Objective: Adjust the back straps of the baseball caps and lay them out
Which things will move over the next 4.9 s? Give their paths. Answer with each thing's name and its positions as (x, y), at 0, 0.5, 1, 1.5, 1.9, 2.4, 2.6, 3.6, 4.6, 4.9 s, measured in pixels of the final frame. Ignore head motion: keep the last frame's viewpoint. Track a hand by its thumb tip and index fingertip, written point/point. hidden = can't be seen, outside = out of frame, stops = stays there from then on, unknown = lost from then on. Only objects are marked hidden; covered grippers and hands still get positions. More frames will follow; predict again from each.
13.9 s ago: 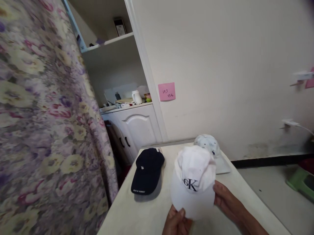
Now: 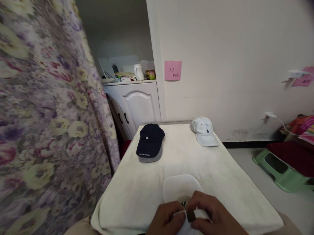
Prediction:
white CK baseball cap: (184, 206) (186, 205) (186, 205) (185, 205) (185, 205) (185, 206) (188, 210) (192, 183) (185, 164) (186, 165)
left hand: (186, 213)/(184, 222) (186, 216)/(182, 215) (185, 213)/(183, 214) (188, 215)/(187, 218) (190, 214)/(188, 225) unknown
right hand: (198, 228)/(188, 215) (196, 223)/(188, 214) (193, 217)/(187, 212) (195, 216)/(190, 210) (195, 215)/(196, 214) (199, 217)/(198, 214) (213, 222)/(209, 218) (207, 168)/(195, 170) (195, 150)/(188, 152) (194, 149)/(187, 150)

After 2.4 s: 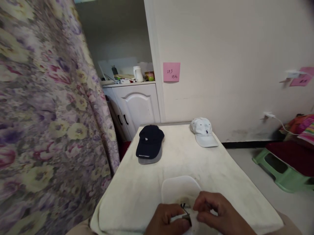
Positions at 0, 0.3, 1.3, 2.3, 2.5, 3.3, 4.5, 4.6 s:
white CK baseball cap: (184, 207) (187, 211) (191, 184) (184, 165) stops
right hand: (198, 218)/(196, 215) (211, 223)/(207, 219) (206, 168)/(194, 171) (194, 151)/(188, 153) (193, 150)/(186, 151) (193, 152)/(186, 152) (195, 150)/(189, 150) (195, 150)/(189, 150)

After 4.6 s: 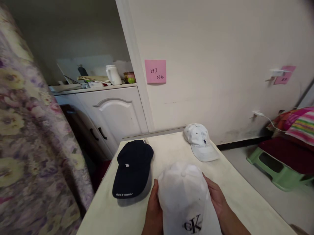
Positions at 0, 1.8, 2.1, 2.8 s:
left hand: (159, 185)/(159, 175) (157, 187)/(160, 189) (160, 186)/(162, 177) (162, 194)/(155, 180)
right hand: (198, 175)/(189, 175) (196, 178)/(188, 176) (199, 176)/(191, 176) (199, 181)/(194, 180)

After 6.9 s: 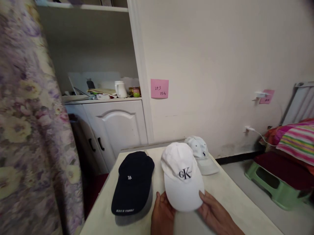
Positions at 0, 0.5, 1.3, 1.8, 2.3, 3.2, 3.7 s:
white CK baseball cap: (182, 176) (171, 158) (172, 159) (172, 161) stops
left hand: (163, 191)/(167, 189) (166, 189)/(168, 195) (169, 193)/(169, 194) (169, 194)/(169, 194) unknown
right hand: (200, 190)/(192, 182) (180, 165)/(179, 160) (182, 168)/(181, 168) (182, 171)/(180, 173) (185, 176)/(189, 172) (188, 205)/(187, 205) (187, 203)/(187, 203)

